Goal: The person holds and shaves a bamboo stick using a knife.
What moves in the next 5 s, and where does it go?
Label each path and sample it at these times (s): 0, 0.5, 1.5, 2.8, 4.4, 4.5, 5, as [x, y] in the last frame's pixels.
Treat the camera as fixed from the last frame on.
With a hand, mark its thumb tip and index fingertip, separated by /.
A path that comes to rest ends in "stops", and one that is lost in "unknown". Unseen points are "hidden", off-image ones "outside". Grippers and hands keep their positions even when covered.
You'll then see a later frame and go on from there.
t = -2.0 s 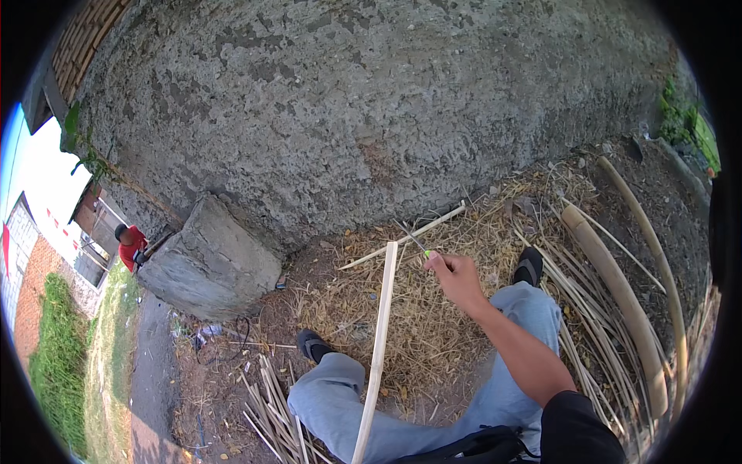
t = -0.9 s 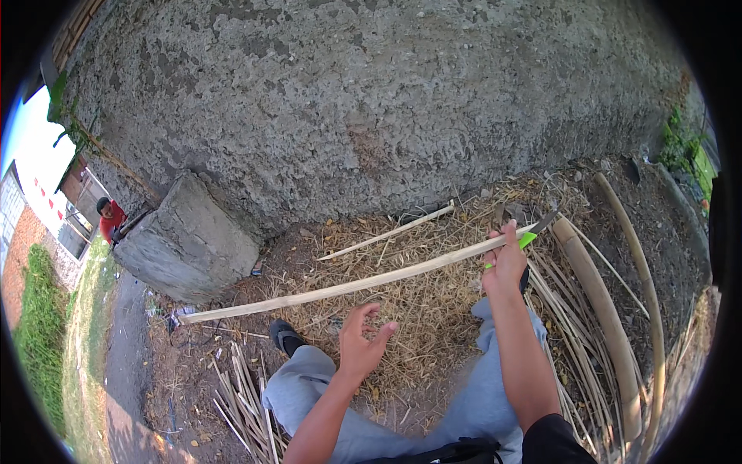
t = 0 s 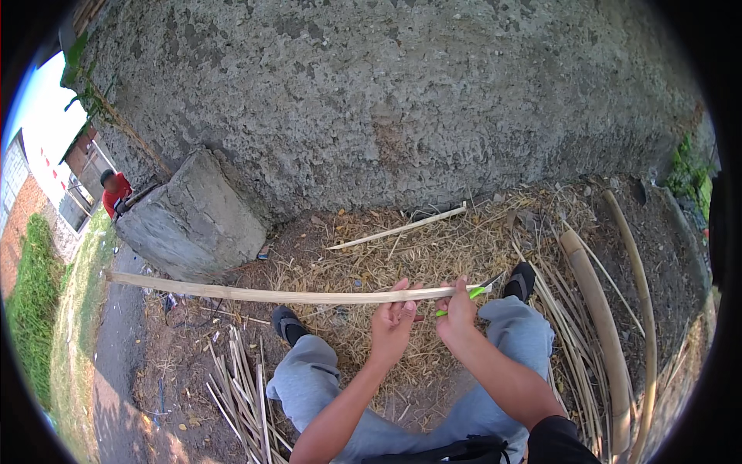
flat bamboo strip: [296, 297] [217, 231] [407, 219] [479, 220] [419, 212] [415, 211] [426, 205]
green-handled knife: [480, 290] [437, 273] [407, 294] [460, 265] [407, 285] [405, 282] [418, 261]
left hand: [412, 301]/[405, 282] [327, 284]/[325, 280] [387, 312]/[391, 301] [405, 323]/[397, 320] [379, 317]/[381, 328] [380, 316]/[381, 326] [389, 306]/[391, 310]
right hand: [465, 277]/[453, 283] [425, 286]/[415, 297] [412, 305]/[418, 294] [433, 279]/[440, 278] [412, 297]/[421, 287] [413, 293]/[422, 283] [424, 273]/[432, 264]

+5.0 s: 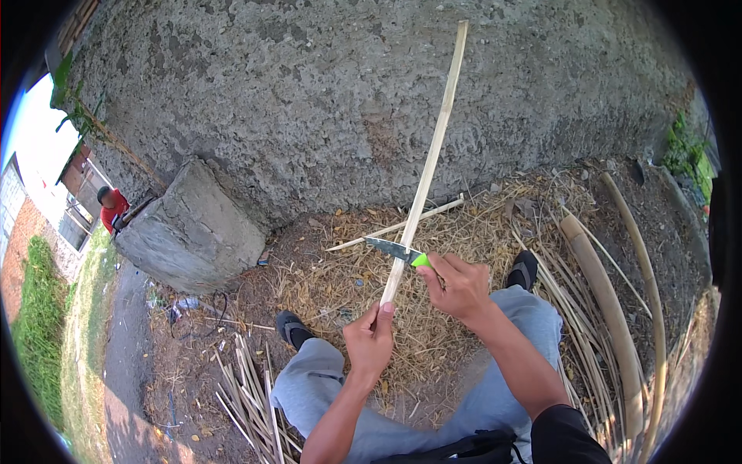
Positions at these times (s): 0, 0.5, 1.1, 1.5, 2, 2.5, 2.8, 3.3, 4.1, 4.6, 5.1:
flat bamboo strip: [420, 200] [416, 208] [428, 248] [404, 281] [363, 325] [340, 362] [341, 360] [344, 370] [339, 365] [373, 371] [375, 368]
green-handled knife: [415, 258] [412, 264] [457, 212] [452, 219] [421, 243] [410, 274] [399, 287] [414, 255] [391, 299] [416, 284] [434, 274]
left hand: [389, 305]/[391, 309] [382, 318]/[383, 325] [386, 344]/[383, 345] [357, 397]/[356, 390] [332, 434]/[326, 422] [317, 454]/[312, 450] [316, 460]/[315, 459] outside outside outside [357, 411]/[322, 400]
right hand: [423, 269]/[430, 259] [421, 274]/[429, 261] [460, 228]/[465, 222] [460, 230]/[464, 225] [437, 244]/[442, 240] [419, 282]/[422, 277] [405, 298]/[410, 284] [417, 270]/[421, 261] [398, 311]/[401, 301] [392, 308]/[393, 305] [413, 287]/[405, 299]

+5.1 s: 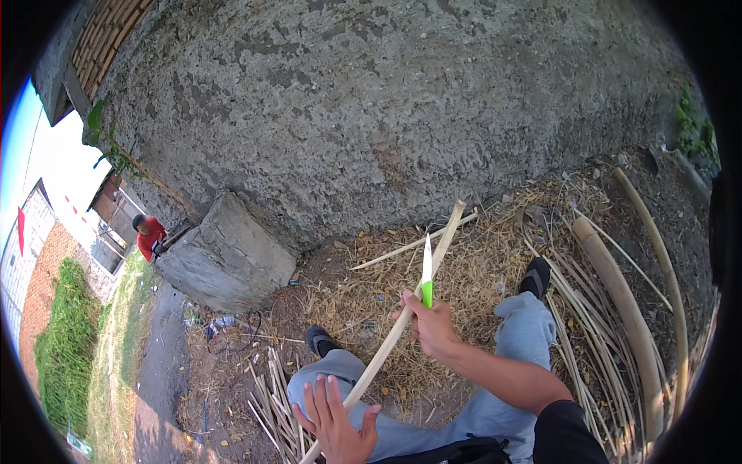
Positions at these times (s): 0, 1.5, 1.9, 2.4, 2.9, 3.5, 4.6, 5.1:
flat bamboo strip: [376, 363] [379, 357] [379, 354] [377, 371] [374, 367] [369, 384] [367, 391] [374, 369]
green-handled knife: [427, 282] [422, 296] [408, 323] [413, 312] [414, 301] [418, 308] [453, 272] [394, 344]
left hand: [352, 394]/[323, 381] [364, 372]/[371, 383] [363, 378]/[373, 392] [362, 397]/[369, 411] [356, 399]/[364, 412] [351, 418]/[356, 430] [344, 423]/[346, 428] [366, 402]/[363, 393]
right hand: [408, 294]/[403, 304] [425, 308]/[430, 299] [417, 325]/[423, 316] [425, 311]/[432, 303] [416, 317]/[423, 309] [425, 304]/[431, 296] [456, 281]/[458, 278] [401, 349]/[404, 340]

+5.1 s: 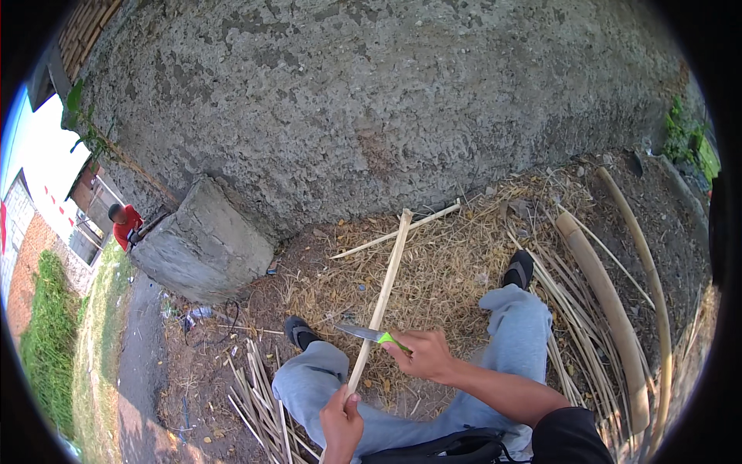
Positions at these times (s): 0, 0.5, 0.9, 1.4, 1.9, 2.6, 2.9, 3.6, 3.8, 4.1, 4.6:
flat bamboo strip: [361, 363] [361, 369] [354, 379] [348, 382] [352, 386] [347, 401] [341, 398] [339, 394] [339, 400] [343, 390] [338, 392]
green-handled knife: [381, 338] [398, 306] [390, 324] [385, 324] [400, 287] [381, 337] [388, 328] [404, 280] [414, 274] [400, 291] [404, 290]
left hand: [353, 398]/[350, 389] [347, 409]/[343, 397] [342, 420]/[338, 410] [335, 428]/[331, 418] [336, 428]/[333, 419] [333, 438]/[334, 431] [328, 440]/[329, 428] [314, 449]/[316, 436] [313, 450]/[315, 436] [316, 448]/[316, 432] [310, 453]/[311, 437]
right hand: [390, 343]/[392, 333] [398, 324]/[404, 313] [400, 319]/[406, 311] [392, 330]/[398, 320] [402, 310]/[408, 301] [394, 329]/[397, 321] [393, 332]/[394, 324] [406, 295]/[412, 289] [409, 294]/[414, 290] [404, 304]/[408, 296] [403, 305]/[409, 296]

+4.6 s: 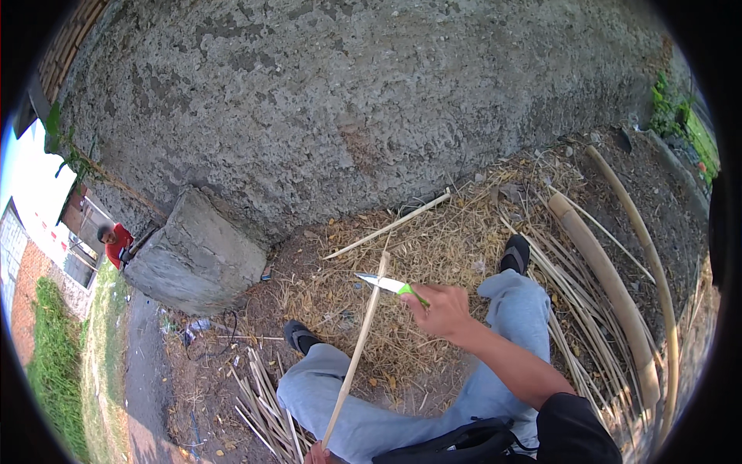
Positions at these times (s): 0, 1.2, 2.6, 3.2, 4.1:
flat bamboo strip: [343, 397] [346, 404] [327, 381] [318, 368] [375, 281]
green-handled knife: [401, 288] [431, 264] [455, 244] [462, 239] [479, 223]
left hand: [322, 460]/[321, 444] [330, 453]/[331, 441] [315, 418]/[317, 413] [325, 389]/[314, 380] [357, 301]/[347, 291]
right hand: [402, 303]/[407, 294] [417, 277]/[418, 283] [437, 262]/[438, 262] [447, 251]/[448, 264] [452, 234]/[452, 241]

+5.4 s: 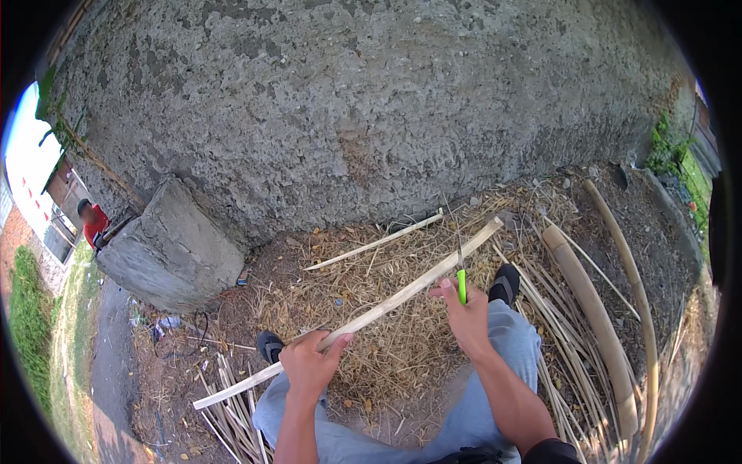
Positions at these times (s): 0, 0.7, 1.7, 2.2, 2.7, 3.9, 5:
flat bamboo strip: [354, 325] [351, 323] [355, 329] [364, 353] [363, 361] [356, 385] [352, 404]
green-handled knife: [461, 271] [403, 307] [395, 324] [386, 344] [379, 361] [380, 364] [381, 354]
left hand: [346, 336]/[328, 339] [346, 336]/[329, 346] [332, 368]/[327, 388] [341, 393]/[339, 394] [343, 408]/[351, 414] [344, 427]/[360, 434] [340, 449]/outside
right hand: [446, 284]/[441, 284] [406, 318]/[412, 307] [396, 336]/[402, 328] [389, 354]/[394, 339] [381, 371]/[387, 355] [383, 369]/[389, 355] [384, 361]/[393, 346]

